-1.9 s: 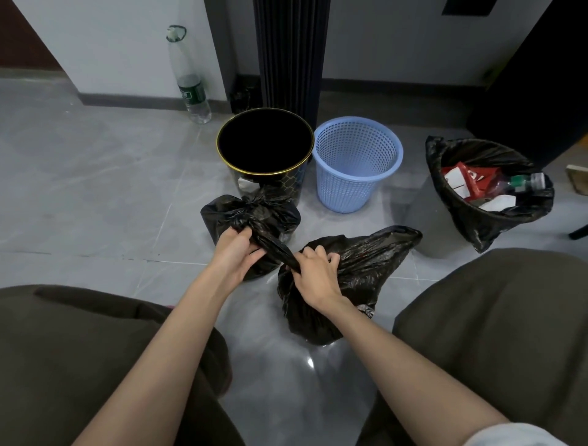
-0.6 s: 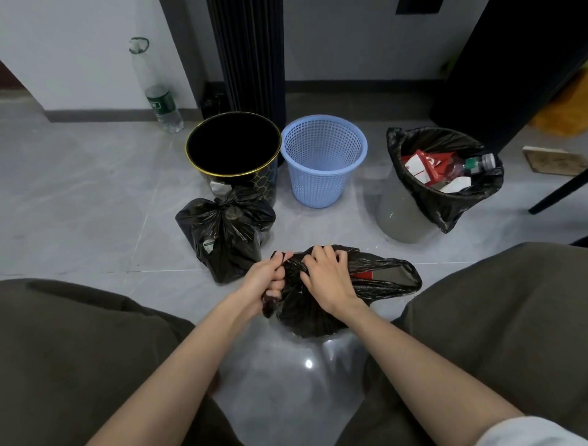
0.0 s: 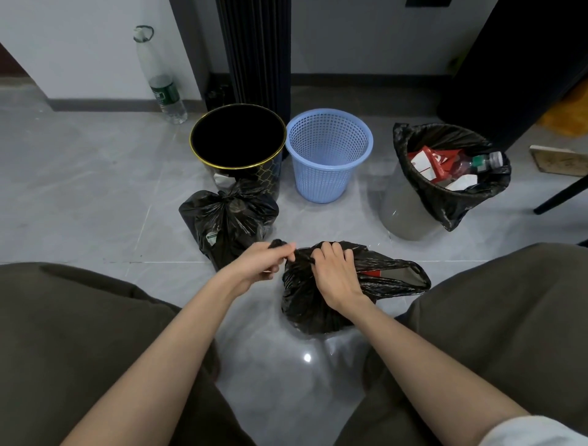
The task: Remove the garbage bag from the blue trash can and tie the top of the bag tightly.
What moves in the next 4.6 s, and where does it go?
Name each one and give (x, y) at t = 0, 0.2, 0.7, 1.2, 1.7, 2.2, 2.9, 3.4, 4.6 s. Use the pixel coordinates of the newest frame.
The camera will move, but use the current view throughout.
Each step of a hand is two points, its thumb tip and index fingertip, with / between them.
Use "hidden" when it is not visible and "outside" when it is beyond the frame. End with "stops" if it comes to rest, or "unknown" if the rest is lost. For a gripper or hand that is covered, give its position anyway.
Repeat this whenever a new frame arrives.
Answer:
black garbage bag: (326, 287) (325, 288) (326, 288) (327, 289) (303, 287) (301, 291) (304, 293) (292, 281) (297, 281)
left hand: (298, 243)/(295, 258) (282, 230)/(291, 233) (284, 255)/(279, 275) (277, 233)/(287, 229) (268, 220)/(282, 219) (332, 295)/(315, 233) (330, 267)/(322, 265) (322, 268)/(313, 257) (325, 268)/(316, 267)
right hand: (315, 263)/(318, 262) (317, 276)/(315, 270) (326, 268)/(321, 263) (303, 273)/(310, 273) (349, 268)/(345, 256) (336, 253)/(332, 265) (349, 235)/(349, 236) (354, 248)/(343, 259) (332, 254)/(322, 255)

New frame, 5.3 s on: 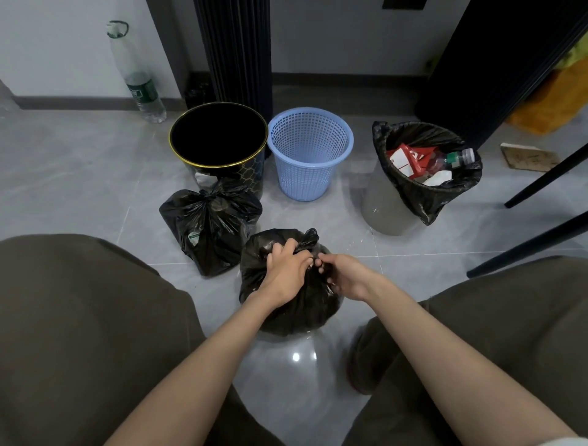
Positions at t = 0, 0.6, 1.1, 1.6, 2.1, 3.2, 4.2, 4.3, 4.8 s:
black garbage bag: (290, 283) (283, 284) (283, 286) (275, 285) (295, 302) (299, 297) (299, 297) (300, 297) (305, 303)
left hand: (308, 255)/(309, 262) (304, 257)/(304, 262) (301, 259)/(305, 262) (299, 257)/(303, 260) (283, 254)/(295, 244) (298, 255)/(302, 258) (292, 260)/(297, 267) (292, 261)/(297, 268) (299, 264)/(304, 260)
right hand: (318, 254)/(318, 264) (312, 253)/(322, 263) (319, 245)/(310, 249) (321, 238)/(317, 246) (325, 251)/(325, 244) (315, 254)/(316, 253) (309, 250)/(313, 265) (305, 263)/(323, 274) (306, 258)/(309, 271)

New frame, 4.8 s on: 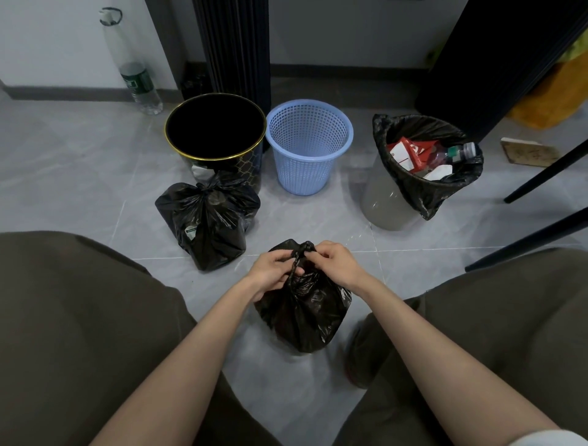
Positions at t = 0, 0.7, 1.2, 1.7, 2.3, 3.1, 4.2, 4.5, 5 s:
black garbage bag: (303, 298) (296, 282) (291, 289) (287, 296) (280, 300) (279, 304) stops
left hand: (297, 258)/(303, 255) (268, 250)/(271, 252) (257, 258)/(257, 253) (305, 268)/(307, 258) (293, 272)/(294, 274) (293, 275)/(295, 278) (302, 277)/(303, 284) (297, 271)/(299, 279) (300, 272)/(299, 280)
right hand: (305, 253)/(307, 266) (337, 255)/(332, 256) (337, 260)/(335, 266) (331, 249)/(325, 251) (317, 268)/(309, 274) (301, 263)/(303, 278) (309, 267)/(312, 285) (304, 258)/(301, 275) (320, 244)/(311, 258)

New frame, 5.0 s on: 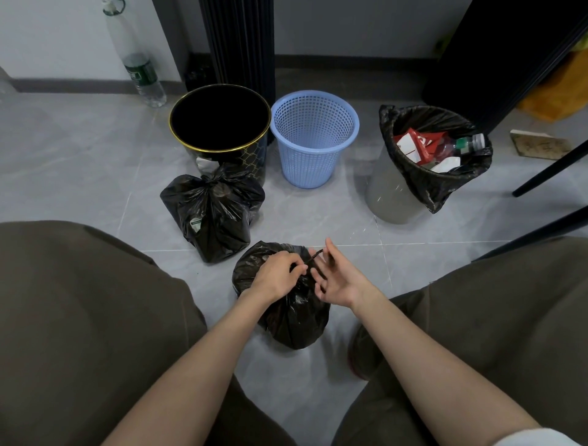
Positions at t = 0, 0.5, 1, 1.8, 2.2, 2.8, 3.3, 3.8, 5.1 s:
black garbage bag: (286, 296) (287, 296) (293, 297) (292, 299) (298, 304) (287, 299) (306, 285) (303, 271) (321, 266)
left hand: (305, 264)/(303, 272) (310, 264)/(306, 272) (289, 250)/(302, 253) (280, 245)/(292, 250) (280, 252)/(278, 251) (291, 234)/(295, 229) (302, 256)/(297, 260) (287, 270)/(286, 274) (313, 238)/(322, 227)
right hand: (325, 236)/(316, 250) (313, 242)/(310, 238) (309, 265)/(307, 258) (290, 263)/(287, 265) (296, 266)/(295, 276) (290, 258)/(289, 272) (311, 250)/(309, 254) (307, 267)/(308, 259) (341, 228)/(335, 216)

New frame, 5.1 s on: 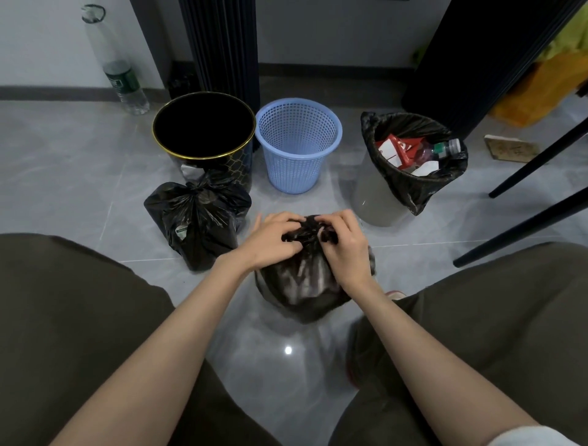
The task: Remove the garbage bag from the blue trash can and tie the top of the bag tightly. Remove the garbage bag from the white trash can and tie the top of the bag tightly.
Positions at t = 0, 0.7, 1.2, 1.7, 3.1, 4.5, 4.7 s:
black garbage bag: (308, 269) (294, 295) (289, 302) (287, 301) (286, 288) (283, 201) (283, 201)
black garbage bag with red packaging and bottle: (413, 157) (413, 157) (413, 157) (413, 157) (413, 157) (413, 145) (412, 147)
left hand: (299, 243)/(308, 231) (291, 259)/(289, 256) (288, 274)/(287, 273) (273, 277)/(275, 277) (257, 246)/(265, 243) (328, 185)/(331, 175) (335, 178)/(338, 171)
right hand: (327, 231)/(320, 220) (297, 259)/(298, 254) (291, 274)/(291, 267) (294, 277)/(303, 287) (301, 254)/(299, 248) (402, 184)/(405, 173) (401, 177)/(400, 174)

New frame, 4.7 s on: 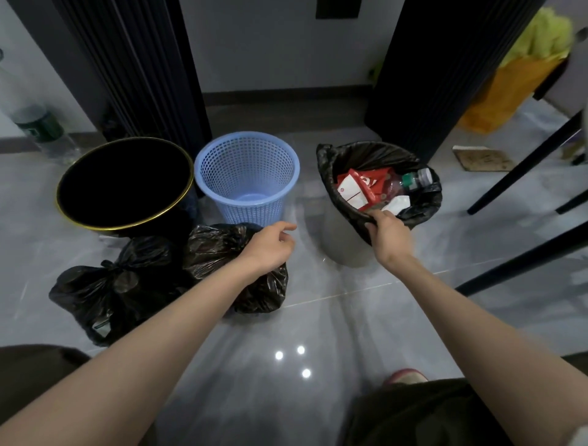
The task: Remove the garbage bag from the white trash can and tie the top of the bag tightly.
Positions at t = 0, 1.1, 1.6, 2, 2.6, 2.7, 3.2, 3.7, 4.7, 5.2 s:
black garbage bag with red packaging and bottle: (379, 189) (368, 213) (379, 211) (386, 203) (374, 199) (371, 199) (367, 199) (361, 208) (369, 225) (362, 221)
white trash can: (359, 224) (351, 240) stops
left hand: (290, 237)/(295, 224) (339, 252)/(338, 248) (341, 252)/(341, 249) (334, 232)/(336, 229) (315, 199)/(318, 218) (318, 199)/(318, 213) (305, 190)/(310, 185) (326, 196)/(305, 203) (339, 234)/(316, 216) (317, 238)/(309, 228)
right hand: (371, 221)/(370, 216) (380, 267)/(376, 270) (417, 246)/(421, 246) (428, 218)/(434, 219) (390, 218)/(409, 219) (386, 213)/(402, 219) (393, 174)/(379, 180) (364, 185)/(375, 198) (336, 255)/(348, 221) (338, 240)/(320, 195)

